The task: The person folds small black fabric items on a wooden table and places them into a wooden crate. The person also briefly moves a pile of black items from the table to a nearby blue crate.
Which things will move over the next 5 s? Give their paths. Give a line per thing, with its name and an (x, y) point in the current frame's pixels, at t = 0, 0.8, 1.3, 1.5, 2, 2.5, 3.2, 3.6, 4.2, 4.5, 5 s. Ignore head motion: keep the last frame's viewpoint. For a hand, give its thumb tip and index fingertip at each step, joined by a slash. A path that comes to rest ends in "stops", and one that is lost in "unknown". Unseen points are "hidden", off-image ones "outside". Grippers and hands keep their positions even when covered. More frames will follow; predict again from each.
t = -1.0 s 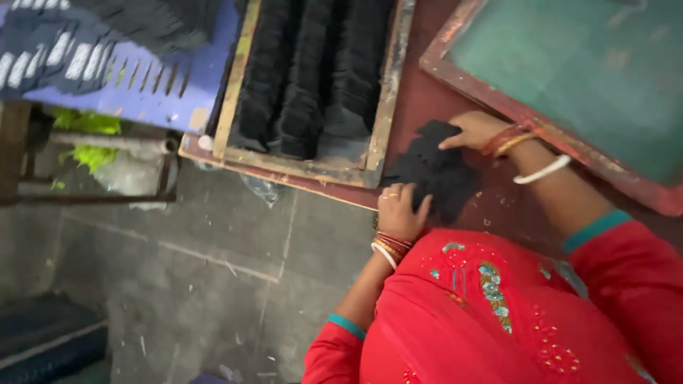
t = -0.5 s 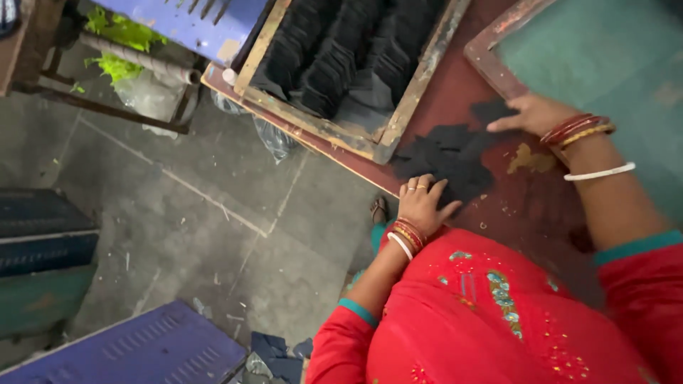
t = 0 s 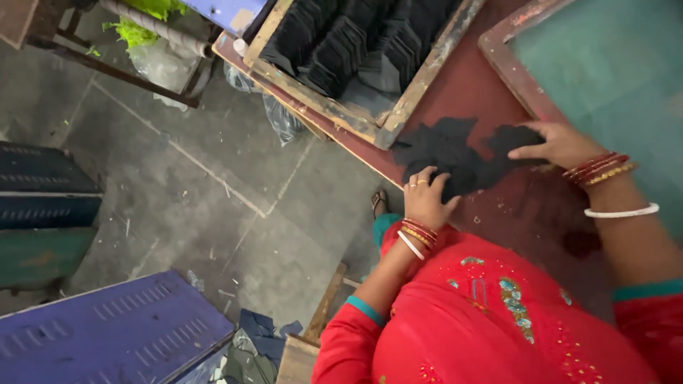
stack of black fabric pieces: (473, 167) (464, 170) (463, 181) (469, 185) (491, 194) (494, 202) (488, 192) (398, 108) (355, 90) stops
small bunch of black fabric pieces: (429, 145) (429, 145) (429, 145) (429, 145) (429, 145) (429, 145) (429, 145) (429, 145) (429, 145) (434, 164) (439, 148)
left hand: (455, 199)/(446, 172) (470, 205)/(441, 161) (463, 206)/(436, 176) (463, 207)/(443, 185) (472, 212)/(465, 190) (476, 219)/(474, 186) (466, 195)/(471, 169) (376, 154)/(355, 123) (341, 177)/(338, 158) (408, 175)/(394, 142) (419, 183)/(420, 161)
right hand: (503, 157)/(499, 137) (461, 144)/(465, 109) (473, 193)/(479, 155) (477, 203)/(475, 158) (490, 208)/(494, 174) (496, 212)/(490, 183) (482, 203)/(483, 172) (398, 122)/(413, 100) (380, 97)/(396, 52) (439, 129)/(437, 109) (452, 162)/(432, 136)

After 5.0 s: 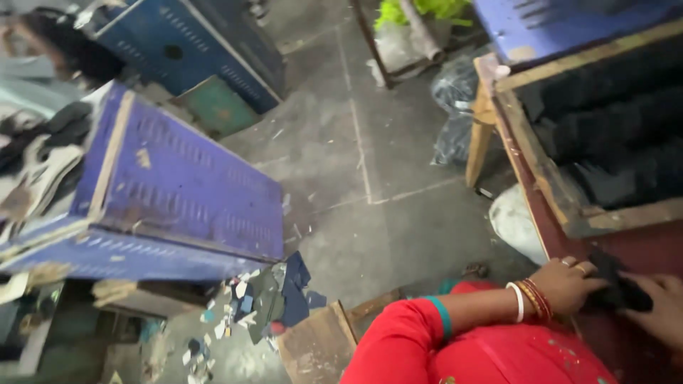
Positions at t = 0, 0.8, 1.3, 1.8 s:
small bunch of black fabric pieces: (615, 286) (629, 278) (633, 274) (659, 304)
left hand: (587, 299)/(605, 282) (604, 276)/(595, 274) (608, 287)/(605, 273) (638, 309)/(656, 286)
right hand: (620, 309)/(620, 270) (625, 308)/(643, 287) unknown

